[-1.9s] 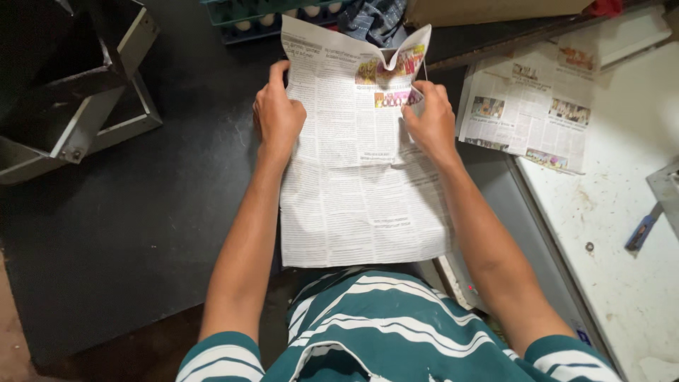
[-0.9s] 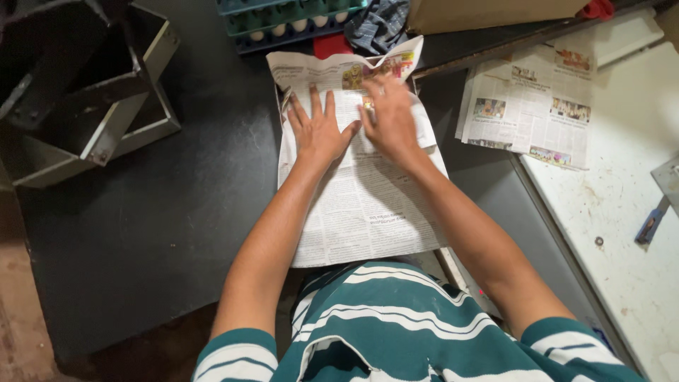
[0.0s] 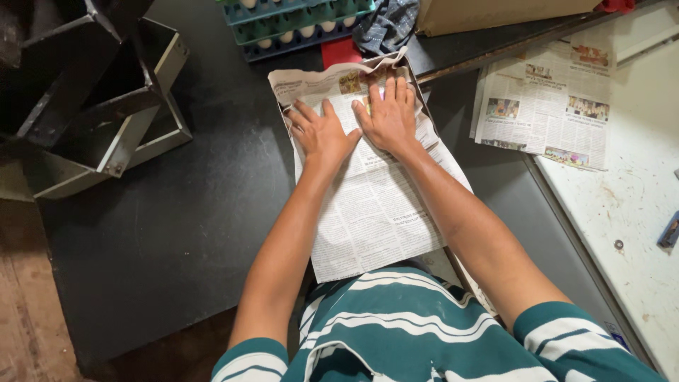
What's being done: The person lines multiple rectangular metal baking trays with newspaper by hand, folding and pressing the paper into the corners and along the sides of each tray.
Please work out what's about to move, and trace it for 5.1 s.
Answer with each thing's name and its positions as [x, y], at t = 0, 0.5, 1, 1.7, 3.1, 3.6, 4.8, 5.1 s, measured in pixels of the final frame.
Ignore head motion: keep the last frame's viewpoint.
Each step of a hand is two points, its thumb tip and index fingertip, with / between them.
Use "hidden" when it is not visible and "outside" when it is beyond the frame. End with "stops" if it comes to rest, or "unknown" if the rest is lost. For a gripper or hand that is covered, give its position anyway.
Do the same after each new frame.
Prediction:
newspaper sheet: [367, 170] [373, 171] [381, 167] [369, 172] [362, 173] [359, 176] [359, 177] [358, 170]
rectangular metal baking tray: [367, 170] [367, 170] [367, 170] [367, 170] [367, 170] [358, 174] [351, 169] [351, 169]
left hand: [357, 126]/[323, 95] [349, 138]/[338, 104] [346, 137]/[338, 101] [316, 209]/[289, 198] [312, 128]/[280, 102] [282, 140]/[255, 115] [324, 119]/[301, 95] [320, 125]/[295, 113]
right hand: [356, 103]/[373, 82] [359, 129]/[366, 103] [357, 255]/[366, 251] [382, 227]/[387, 198] [369, 243]/[361, 197] [303, 141]/[314, 108] [311, 156]/[311, 118] [338, 116]/[334, 105]

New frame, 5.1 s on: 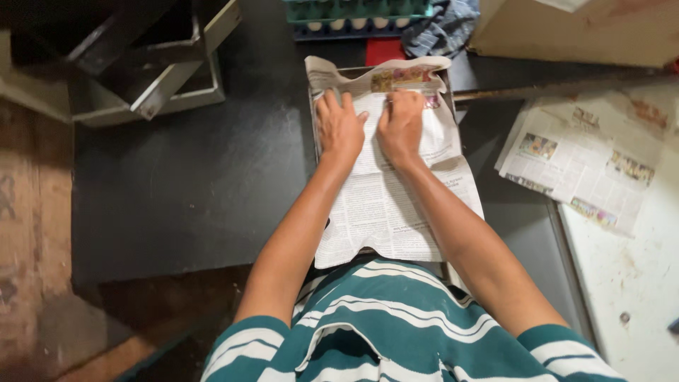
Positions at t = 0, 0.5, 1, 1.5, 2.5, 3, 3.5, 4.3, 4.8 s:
left hand: [368, 112]/[347, 95] [370, 112]/[349, 95] [371, 108]/[349, 89] [369, 109]/[349, 88] [383, 121]/[357, 92] unknown
right hand: [388, 108]/[388, 97] [431, 62]/[433, 53] [402, 58]/[404, 48] [384, 97]/[415, 75] [418, 195]/[430, 192] [463, 192]/[472, 185] [491, 222]/[507, 211] [361, 225]/[377, 216] [354, 237]/[384, 242]

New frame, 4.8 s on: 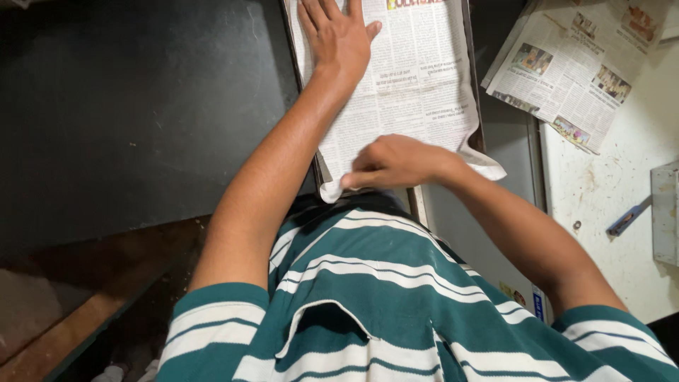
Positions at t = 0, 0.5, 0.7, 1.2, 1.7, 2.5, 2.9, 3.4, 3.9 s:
left hand: [377, 23]/outside [384, 31]/outside [388, 37]/outside [377, 46]/outside [362, 52]/outside [360, 46]/outside [368, 43]/outside [376, 57]/[344, 0] [382, 67]/outside
right hand: [348, 179]/[379, 182] [398, 108]/[421, 93] [386, 60]/outside [389, 68]/outside [390, 85]/[393, 32] [405, 164]/[384, 152] [473, 110]/[488, 74] [424, 77]/[453, 25] [383, 50]/outside

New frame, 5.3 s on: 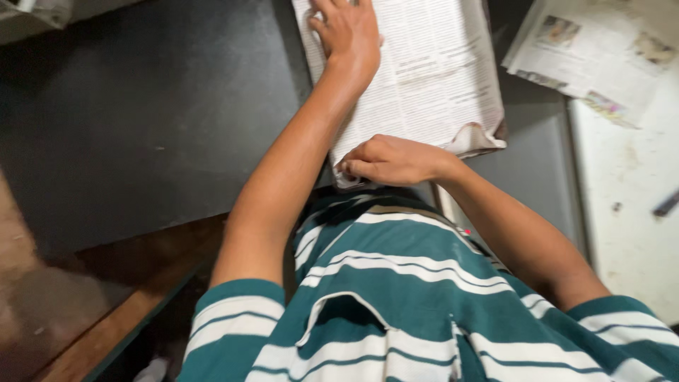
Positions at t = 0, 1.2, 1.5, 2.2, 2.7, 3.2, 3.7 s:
newspaper sheet: [403, 69] [379, 58] [371, 69] [381, 62] [386, 69] [389, 79] [389, 79]
left hand: [367, 32]/outside [361, 37]/outside [356, 36]/outside [361, 35]/outside [371, 47]/outside [365, 34]/outside [365, 42]/outside
right hand: [347, 163]/[349, 172] [403, 65]/[421, 56] [374, 130]/[390, 141] [372, 144]/[390, 157] [397, 34]/outside [400, 28]/outside [417, 166]/[441, 169]

